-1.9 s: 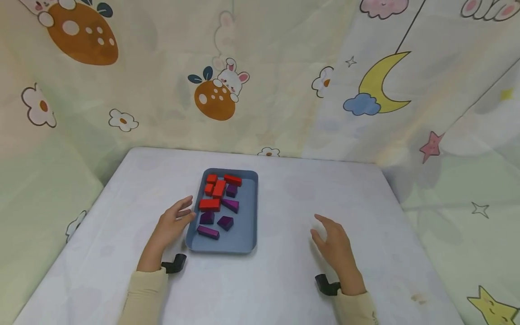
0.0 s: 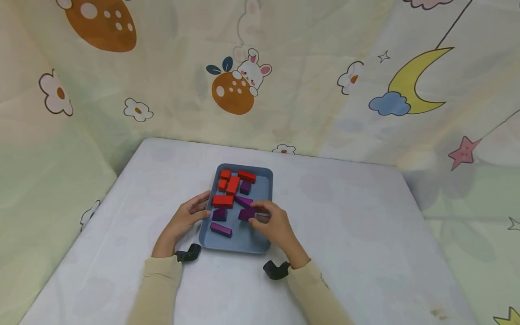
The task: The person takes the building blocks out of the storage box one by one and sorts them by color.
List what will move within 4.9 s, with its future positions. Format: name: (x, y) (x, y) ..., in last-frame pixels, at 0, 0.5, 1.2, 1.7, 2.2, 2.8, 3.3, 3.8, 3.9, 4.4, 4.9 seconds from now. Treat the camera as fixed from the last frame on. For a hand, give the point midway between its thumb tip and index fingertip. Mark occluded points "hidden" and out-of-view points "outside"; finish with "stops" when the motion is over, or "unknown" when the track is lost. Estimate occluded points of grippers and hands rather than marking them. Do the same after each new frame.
purple trapezoid block: (246, 215) (280, 194) (287, 191) stops
long purple bar block: (221, 230) (221, 230) (221, 230) (221, 230) (221, 230) (220, 230) (249, 212) (297, 199) (304, 193) stops
right hand: (253, 214) (287, 194) (295, 189) (282, 193) (243, 217) (225, 232) (255, 214) (304, 198) (309, 195) (314, 193) (312, 188)

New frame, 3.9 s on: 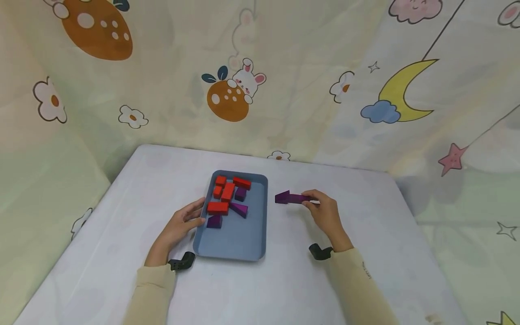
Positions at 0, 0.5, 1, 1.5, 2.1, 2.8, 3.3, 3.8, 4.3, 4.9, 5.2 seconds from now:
tapered purple wedge block: (239, 209) (239, 209) (239, 209) (239, 209) (237, 207) (259, 196) (306, 190) (322, 198) stops
right hand: (304, 200) (309, 198) (306, 194) (269, 194) (241, 208) (265, 197) (313, 189) (330, 196) (327, 195) (291, 182) (273, 181)

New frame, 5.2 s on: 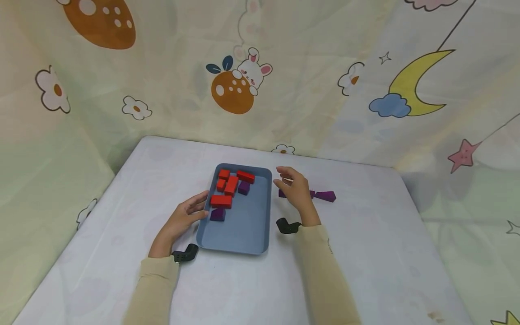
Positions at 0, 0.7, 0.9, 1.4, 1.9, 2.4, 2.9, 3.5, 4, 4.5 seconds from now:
small purple polygon block: (244, 188) (244, 188) (244, 188) (251, 180) (284, 181) (322, 185) (343, 189) (342, 198) stops
right hand: (278, 175) (248, 186) (246, 188) (252, 182) (286, 181) (326, 184) (348, 188) (348, 196) (341, 190) (307, 189)

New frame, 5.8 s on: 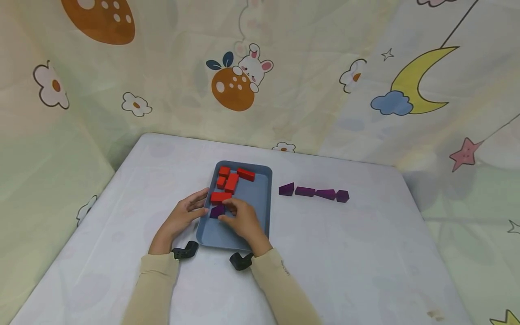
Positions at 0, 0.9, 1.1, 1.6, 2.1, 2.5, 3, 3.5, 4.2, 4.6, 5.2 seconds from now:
purple trapezoid block: (218, 212) (274, 210) (296, 211) (343, 202) (361, 194) (358, 198) stops
thin red bar block: (245, 174) (245, 174) (245, 174) (245, 174) (245, 174) (245, 174) (245, 174) (245, 174) (245, 174) (245, 174) (267, 178)
right hand: (222, 213) (282, 207) (303, 209) (352, 200) (369, 192) (367, 193) (349, 182) (296, 175) (254, 170) (251, 173) (273, 177)

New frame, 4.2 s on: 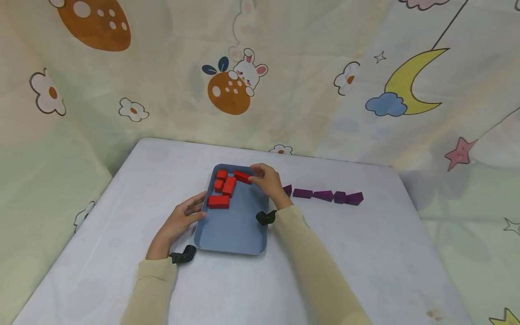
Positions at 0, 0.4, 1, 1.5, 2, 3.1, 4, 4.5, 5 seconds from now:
thin red bar block: (242, 177) (242, 177) (264, 181) (286, 196) (286, 204) stops
thick red rectangular block: (219, 201) (219, 201) (219, 201) (219, 201) (219, 201) (219, 201) (226, 199) (262, 196) (301, 196)
right hand: (251, 173) (248, 176) (270, 180) (293, 196) (294, 203) (231, 201) (231, 200) (269, 196) (307, 196)

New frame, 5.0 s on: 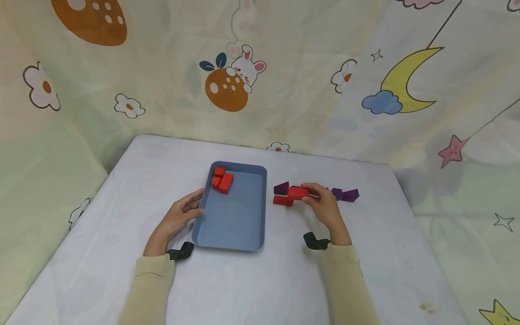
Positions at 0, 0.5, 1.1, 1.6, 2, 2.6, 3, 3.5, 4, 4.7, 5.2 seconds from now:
thick red rectangular block: (298, 192) (306, 202) stops
thick red rectangular block: (226, 183) (226, 183) (226, 183) (226, 183) (226, 183) (225, 182) (226, 184) (255, 184) (305, 195) (323, 208) (322, 209)
right hand: (304, 193) (313, 201) (313, 194) (276, 184) (244, 180) (228, 182) (228, 182) (257, 182) (308, 195) (326, 207) (330, 205)

